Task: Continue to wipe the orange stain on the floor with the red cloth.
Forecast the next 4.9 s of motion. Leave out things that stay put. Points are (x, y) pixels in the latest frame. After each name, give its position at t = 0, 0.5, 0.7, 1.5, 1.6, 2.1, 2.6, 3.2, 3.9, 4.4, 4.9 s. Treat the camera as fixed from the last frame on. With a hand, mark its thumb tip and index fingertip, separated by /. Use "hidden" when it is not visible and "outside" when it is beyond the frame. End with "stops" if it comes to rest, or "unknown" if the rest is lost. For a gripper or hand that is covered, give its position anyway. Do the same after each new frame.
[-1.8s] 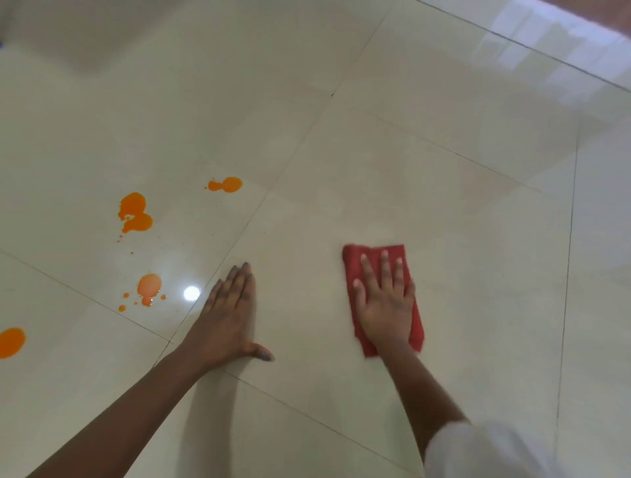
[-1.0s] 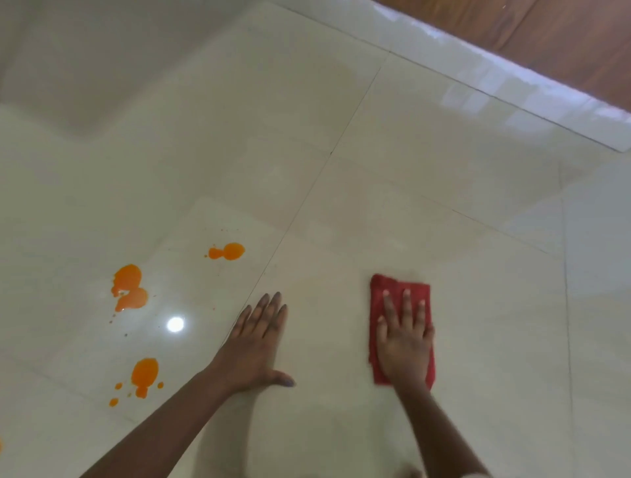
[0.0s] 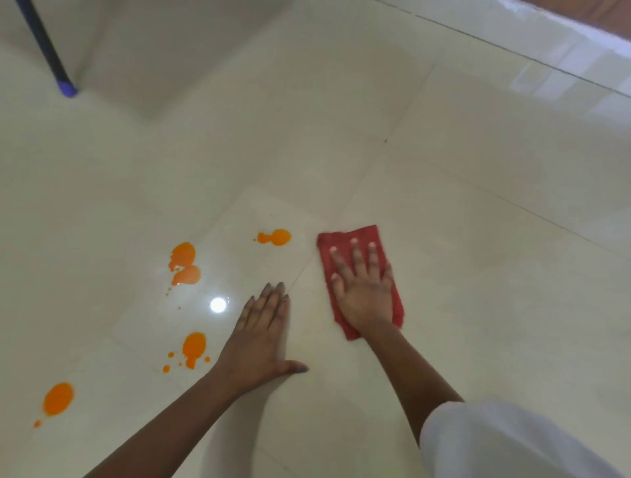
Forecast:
red cloth: (360, 281) (280, 339) (239, 340) (185, 391) (211, 408) (173, 358) (97, 361) (103, 371) outside outside outside
left hand: (310, 360)/(280, 303) (222, 392)/(190, 334) (189, 420)/(150, 359) (166, 444)/(117, 378) (167, 452)/(119, 388) outside/(38, 459) outside outside outside outside outside
right hand: (337, 276)/(337, 250) (257, 347)/(245, 316) (215, 345)/(211, 311) (161, 401)/(150, 367) (193, 427)/(172, 391) (145, 372)/(133, 339) (66, 386)/(56, 358) (69, 384)/(64, 345) outside outside outside

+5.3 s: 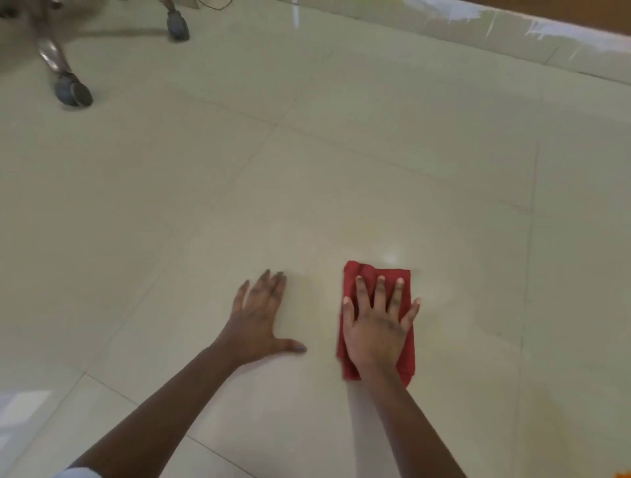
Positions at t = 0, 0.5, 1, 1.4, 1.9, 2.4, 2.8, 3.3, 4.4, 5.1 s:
red cloth: (378, 322) (327, 229) (315, 226) (324, 243) (261, 219) (276, 233) (323, 313) (469, 332) (491, 265) (467, 317)
left hand: (308, 348)/(280, 270) (276, 323)/(242, 267) (276, 322)/(239, 265) (225, 298)/(192, 244) (225, 296)/(190, 246) (223, 294)/(191, 243) (237, 305)/(206, 249) (354, 346)/(327, 269) (425, 343)/(406, 273) (428, 343)/(418, 260)
right hand: (350, 302)/(361, 286) (303, 217)/(309, 194) (291, 212)/(295, 192) (296, 230)/(302, 206) (233, 208)/(235, 188) (247, 222)/(249, 201) (295, 308)/(298, 282) (443, 308)/(460, 283) (473, 242)/(481, 222) (440, 297)/(442, 270)

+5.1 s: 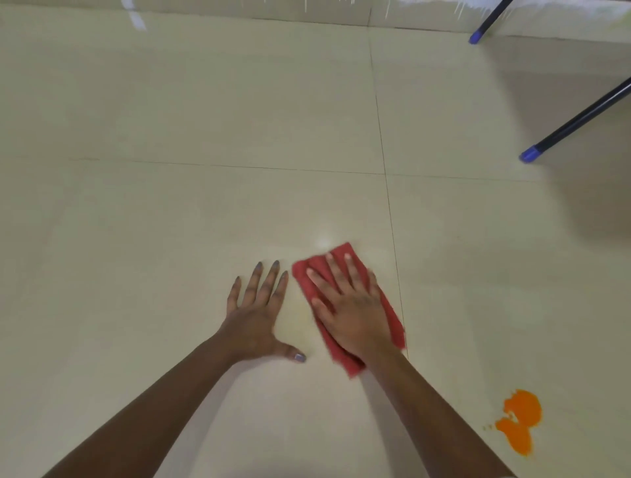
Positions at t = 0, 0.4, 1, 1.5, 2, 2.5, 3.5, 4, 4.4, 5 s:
red cloth: (348, 307) (406, 312) outside outside outside (579, 458) (549, 457) outside outside outside
left hand: (308, 358)/(284, 266) (339, 358)/(313, 270) (395, 461)/(369, 351) outside/(436, 356) (454, 476)/(432, 351) (453, 468)/(414, 337) outside/(385, 357) outside/(494, 402) outside/(496, 405) outside/(502, 402)
right hand: (317, 298)/(313, 267) (376, 291)/(381, 260) (452, 477)/(471, 440) outside/(520, 448) (492, 471)/(497, 426) (549, 418)/(557, 384) (527, 434)/(515, 387) outside (566, 448)/(569, 405) (607, 452)/(607, 406)

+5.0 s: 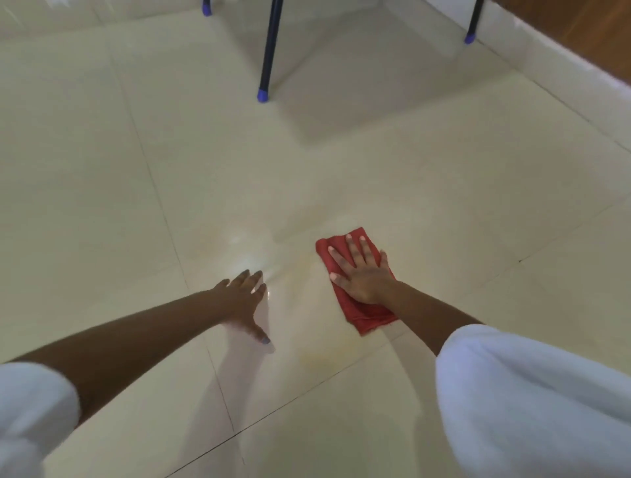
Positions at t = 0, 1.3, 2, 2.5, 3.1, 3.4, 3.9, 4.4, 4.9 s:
red cloth: (359, 280) (403, 326) (417, 300) (520, 270) (439, 242) (391, 212) (262, 261) (260, 246) (252, 198)
left hand: (270, 338)/(265, 277) (307, 366)/(257, 302) (388, 336)/(350, 270) (430, 297)/(398, 239) (344, 272)/(313, 226) (309, 261)/(281, 221) (242, 301)/(203, 267) (217, 305)/(176, 273) (180, 301)/(143, 273)
right hand: (332, 272)/(333, 244) (374, 325)/(370, 290) (393, 291)/(392, 265) (501, 249)/(516, 232) (416, 225)/(426, 204) (368, 197)/(376, 178) (238, 265)/(227, 244) (230, 245)/(226, 219) (224, 194)/(224, 172)

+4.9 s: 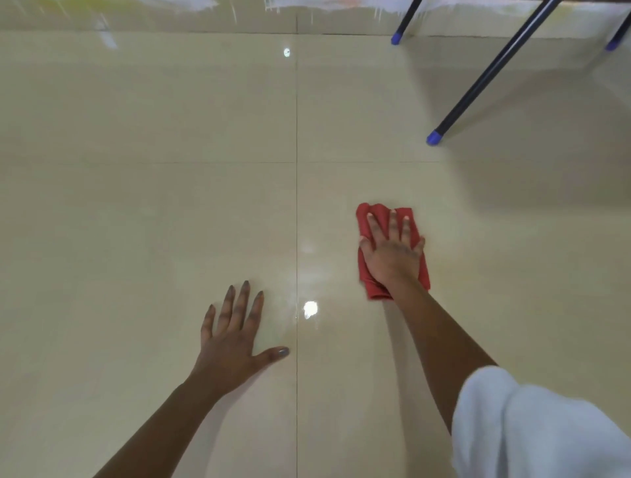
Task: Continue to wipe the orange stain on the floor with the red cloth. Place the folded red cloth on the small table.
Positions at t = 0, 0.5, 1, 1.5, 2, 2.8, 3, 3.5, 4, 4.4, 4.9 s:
red cloth: (392, 251) (374, 236) (293, 255) (290, 274) (307, 451) outside outside hidden hidden hidden hidden
left hand: (287, 345)/(259, 292) (285, 340)/(259, 292) (239, 342)/(205, 284) (216, 379)/(181, 311) outside/(217, 387) (405, 449)/(402, 456) (469, 438)/(467, 468) unknown
right hand: (365, 237)/(372, 213) (349, 223)/(353, 200) (262, 244)/(262, 220) (256, 266)/(258, 237) (269, 463)/(253, 420) outside/(452, 431) outside/(466, 423) unknown

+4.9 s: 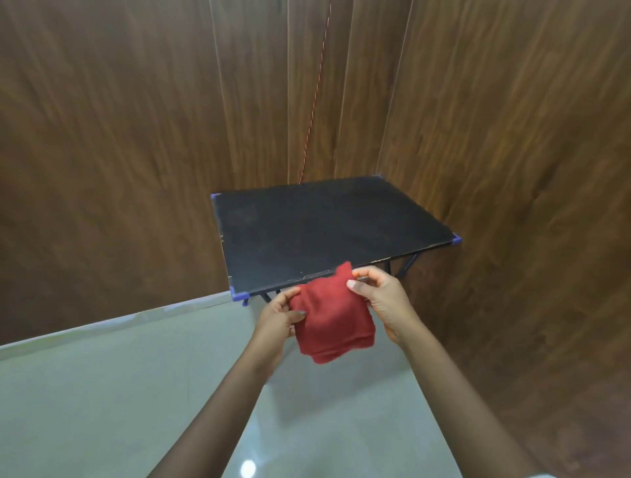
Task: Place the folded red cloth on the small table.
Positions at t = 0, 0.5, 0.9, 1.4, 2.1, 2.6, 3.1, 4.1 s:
red cloth: (332, 315) (299, 267) (282, 238) (276, 217) (267, 221) (274, 222) (283, 207) (268, 215)
left hand: (304, 318)/(307, 291) (284, 261)/(295, 257) (264, 202)/(272, 208) (261, 198)/(265, 197) (252, 208)/(250, 204) (251, 222)/(239, 203) (250, 192)/(257, 193) (262, 211)/(270, 209)
right hand: (347, 286)/(346, 279) (297, 219)/(293, 216) (314, 195)/(306, 216) (304, 198)/(300, 205) (287, 215)/(296, 210) (293, 215)/(292, 203) (303, 183)/(302, 192) (269, 216)/(263, 205)

